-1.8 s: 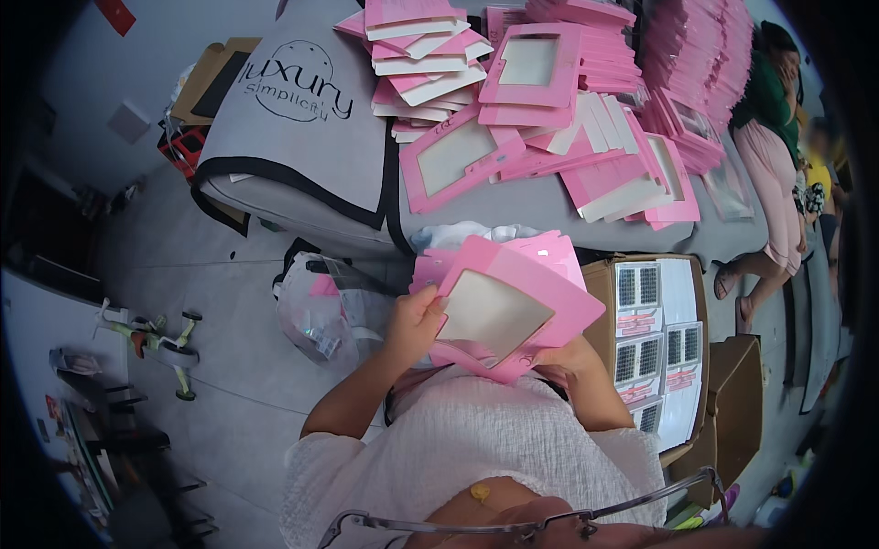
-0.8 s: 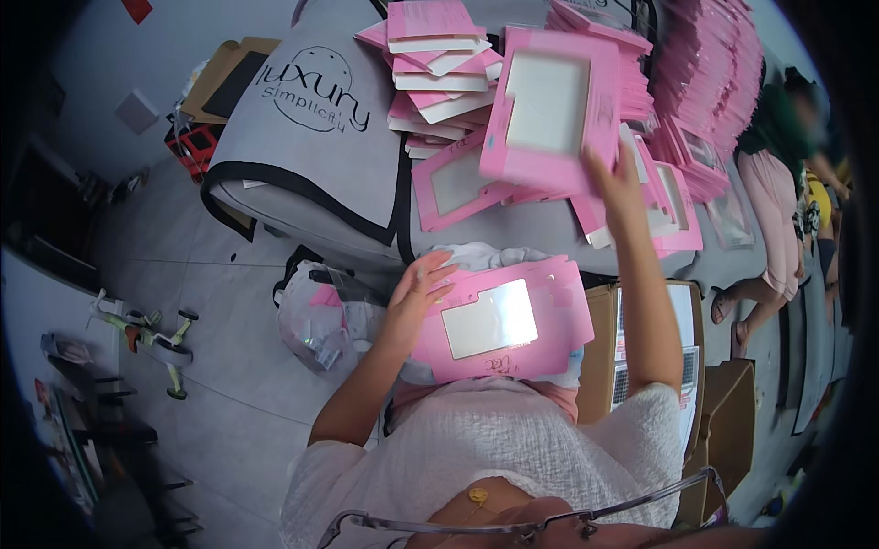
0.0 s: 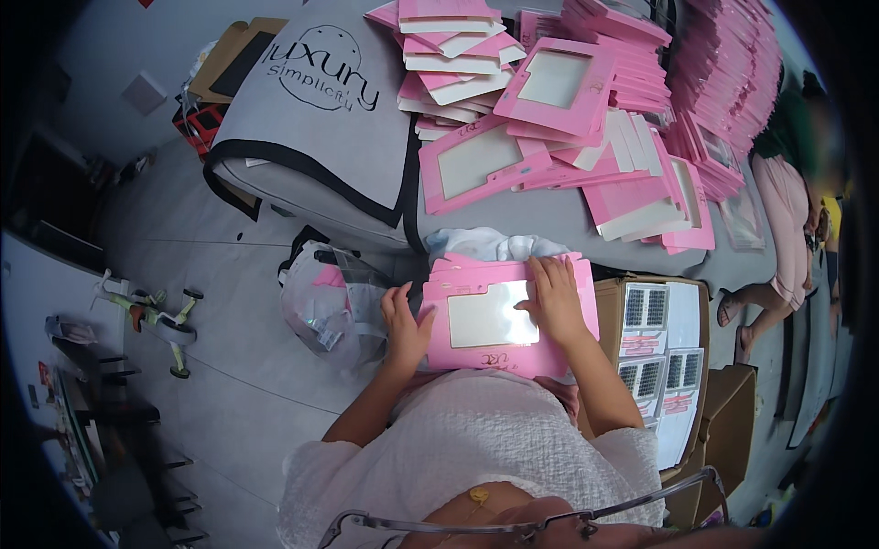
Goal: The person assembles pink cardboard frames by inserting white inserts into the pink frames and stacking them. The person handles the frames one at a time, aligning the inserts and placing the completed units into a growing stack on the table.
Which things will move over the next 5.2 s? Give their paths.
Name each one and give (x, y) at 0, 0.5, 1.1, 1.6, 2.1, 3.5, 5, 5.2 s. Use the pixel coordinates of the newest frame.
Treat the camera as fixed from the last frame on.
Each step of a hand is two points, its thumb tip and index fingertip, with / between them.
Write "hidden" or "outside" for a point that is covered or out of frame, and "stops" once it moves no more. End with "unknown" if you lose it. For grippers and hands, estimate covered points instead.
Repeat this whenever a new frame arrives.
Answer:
pink cardboard window box: (494, 317) (508, 321) (526, 341) (521, 345) (517, 352) (522, 366) (516, 305) (509, 311)
left hand: (433, 312)/(410, 283) (438, 317)/(427, 295) (468, 318)/(461, 322) (479, 348)/(502, 333) (485, 342)/(501, 342) (448, 352)/(463, 331) (450, 271)/(455, 280) (446, 280)/(464, 280)
right hand: (522, 307)/(534, 259) (540, 284)/(547, 266) (567, 296)/(573, 287) (559, 316)/(561, 302) (514, 357)/(530, 310) (575, 373)/(554, 352) (542, 349)/(549, 288) (548, 317)/(539, 294)

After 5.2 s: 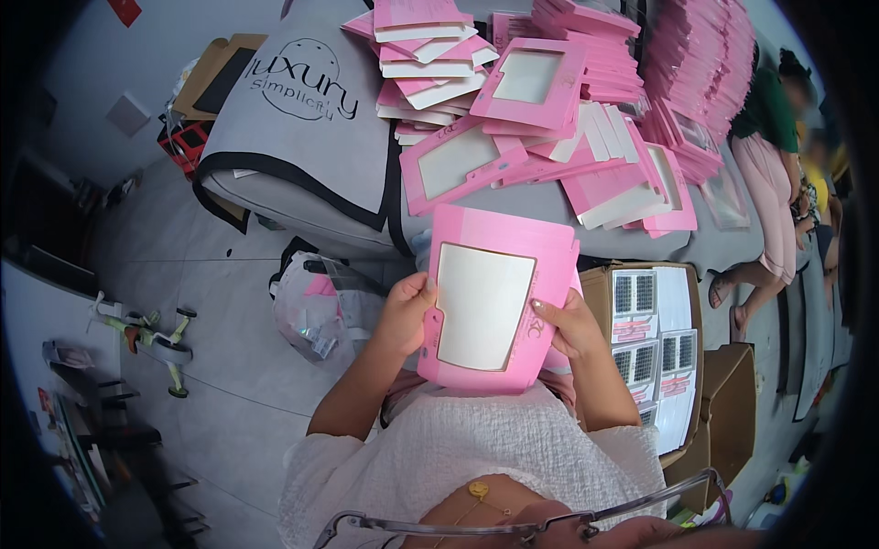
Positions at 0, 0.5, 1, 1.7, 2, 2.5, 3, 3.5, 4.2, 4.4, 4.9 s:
pink cardboard window box: (496, 302) (488, 201) (531, 62) stops
pink cardboard window box: (501, 278) (501, 278) (505, 314) (503, 323) (506, 330) (497, 336) (502, 347) (500, 349) (499, 342) (497, 344) (494, 356)
left hand: (433, 277)/(450, 276) (402, 246)/(426, 232) (427, 304)/(418, 286) (462, 302)/(457, 298) (468, 308)/(461, 309) (456, 323)/(459, 317) (474, 327)/(494, 327) (473, 338)/(478, 333) (442, 336)/(452, 317) (437, 338)/(446, 320) (426, 344)/(438, 329)
right hand: (534, 305)/(525, 284) (547, 215)/(564, 185) (527, 259)/(528, 248) (518, 302)/(524, 274) (521, 295)/(529, 272) (527, 302)/(533, 282) (499, 332)/(504, 296) (487, 345)/(491, 320) (571, 320)/(586, 305) (569, 333)/(581, 327) (555, 361)/(547, 348)

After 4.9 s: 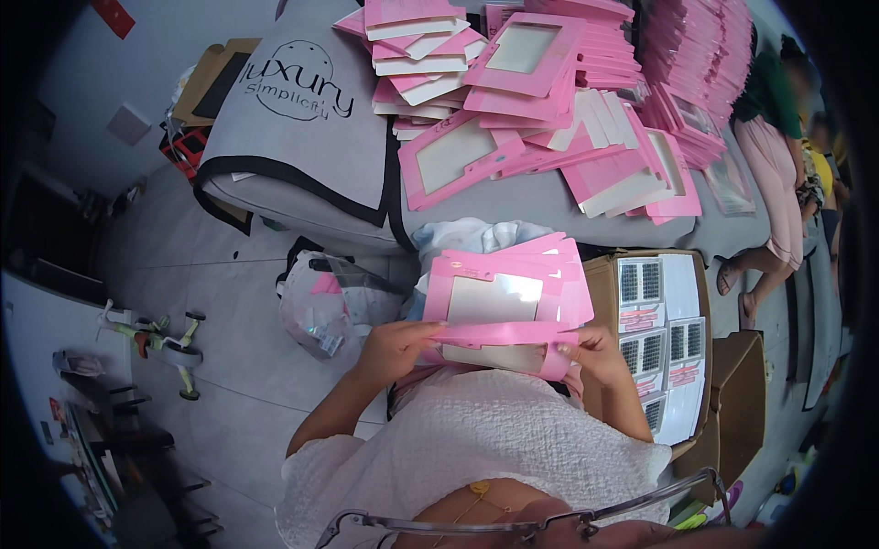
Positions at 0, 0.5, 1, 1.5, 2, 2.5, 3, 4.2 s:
pink cardboard window box: (496, 349) (492, 345) (493, 345) (517, 347) (475, 244) (509, 41) stops
pink cardboard window box: (492, 295) (492, 295) (492, 295) (492, 295) (492, 295) (495, 307) (501, 311) (497, 328)
left hand: (428, 338)/(440, 322) (490, 349)/(500, 315) (480, 333)/(486, 324) (443, 337)/(443, 336) (398, 264)/(415, 241) (439, 293)/(427, 272) (452, 313)/(443, 307) (453, 301)/(486, 309)
right hand: (559, 352)/(551, 340) (528, 365)/(519, 359) (536, 343)/(563, 280) (532, 381)/(524, 331) (535, 269)/(538, 246) (552, 206)/(554, 193) (565, 286)/(585, 274) (503, 322)/(506, 279)

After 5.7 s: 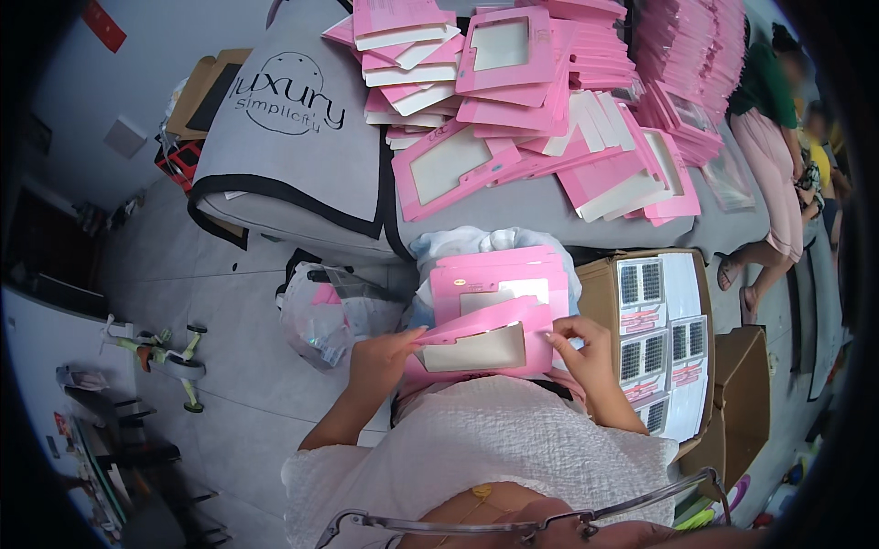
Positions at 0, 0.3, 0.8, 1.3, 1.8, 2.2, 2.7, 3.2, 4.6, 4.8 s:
pink cardboard window box: (478, 343) (495, 352) (490, 353) (492, 325) (458, 288) (470, 138) (481, 215) stops
pink cardboard window box: (494, 291) (494, 291) (494, 291) (494, 291) (494, 291) (494, 291) (496, 309) (501, 316) (504, 330) (504, 328)
left hand: (414, 348)/(421, 329) (427, 351)/(436, 328) (475, 354)/(485, 329) (420, 308)/(424, 310) (390, 275)/(408, 276) (372, 258)/(393, 235) (442, 313)/(436, 297) (434, 301)/(412, 279) (453, 322)/(450, 307) (450, 331)/(465, 319)
right hand: (548, 339)/(553, 324) (529, 355)/(517, 344) (520, 352)/(520, 339) (519, 380)/(513, 317) (495, 326)/(490, 307) (521, 180)/(531, 156) (540, 267)/(554, 240) (558, 304)/(582, 278) (572, 309)/(578, 306) (567, 310)/(576, 298)

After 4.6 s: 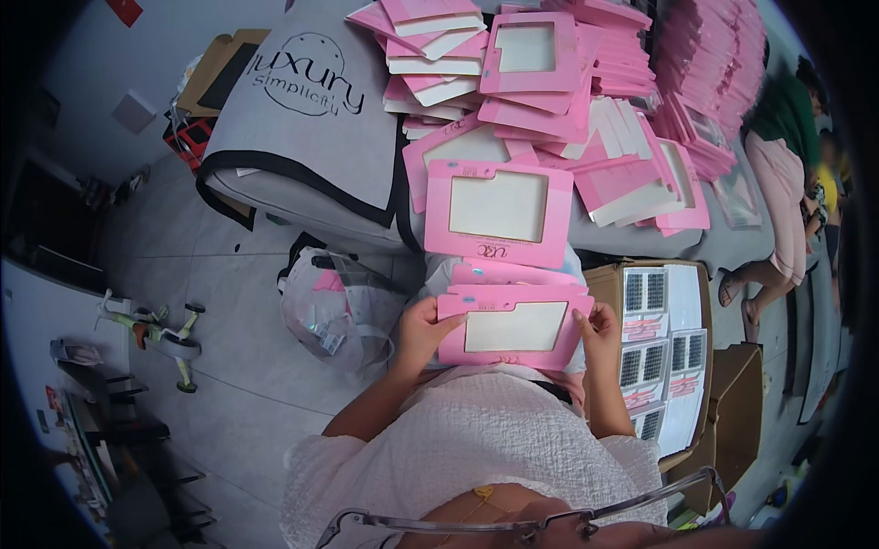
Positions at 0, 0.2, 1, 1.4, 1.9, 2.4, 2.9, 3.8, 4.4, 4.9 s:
pink cardboard window box: (512, 328) (513, 327) (510, 345) (506, 345) (502, 354) (495, 349) (505, 351) (496, 308) (460, 273) (518, 48)
left hand: (459, 316)/(457, 301) (458, 325)/(473, 314) (454, 339)/(486, 331) (464, 343)/(478, 340) (462, 373)/(471, 368) (455, 347)/(470, 327) (457, 346)/(470, 321) (450, 278)/(451, 270) (394, 240)/(417, 241) (437, 261)/(448, 255)
right hand: (578, 312)/(584, 309) (573, 312)/(583, 301) (576, 327)/(569, 311) (513, 353)/(520, 313) (496, 371)/(500, 342) (505, 345)/(514, 316) (545, 355)/(538, 343) (532, 350)/(554, 290) (503, 319)/(499, 305) (571, 82)/(597, 69)

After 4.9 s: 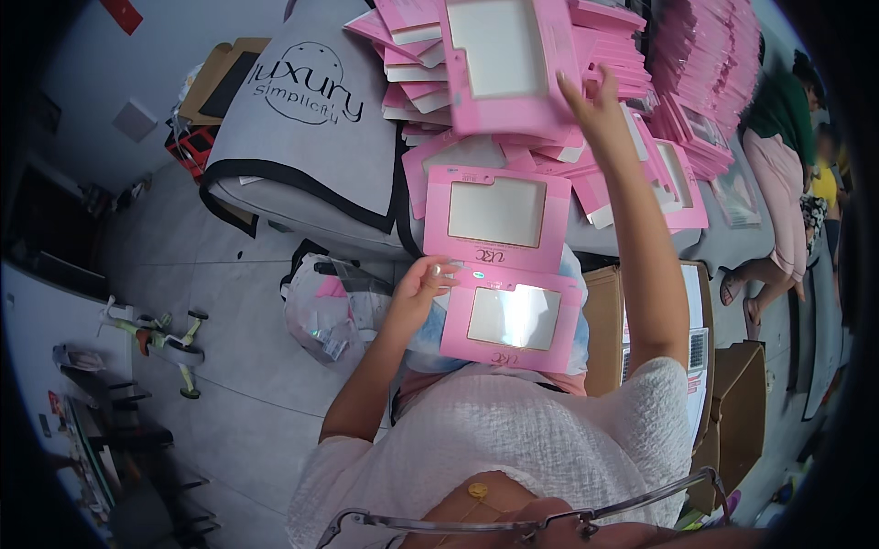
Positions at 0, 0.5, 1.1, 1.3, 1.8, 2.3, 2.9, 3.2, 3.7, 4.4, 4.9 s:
pink cardboard window box: (510, 55) (494, 46) stops
pink cardboard window box: (511, 318) (509, 321) (514, 327) (512, 335) (511, 346) (504, 353) (498, 346) (500, 345) (498, 346) (494, 347) (486, 340)
left hand: (436, 267)/(447, 261) (454, 307)/(446, 289) (468, 317)/(462, 314) (468, 326)/(470, 321) (491, 341)/(504, 335) (476, 352)/(483, 350) (448, 347)/(461, 327) (440, 346)/(457, 327) (491, 348)/(505, 317) (494, 350)/(504, 325) (487, 337)/(492, 308)
right hand: (562, 87)/(588, 73) (553, 284)/(575, 259) (550, 287)/(562, 271) (553, 303)/(556, 286) (510, 345)/(516, 308) (495, 358)/(498, 333) (540, 319)/(556, 293) (553, 345)/(552, 331) (542, 353)/(536, 348) (553, 343)/(549, 341) (542, 337)/(553, 313)

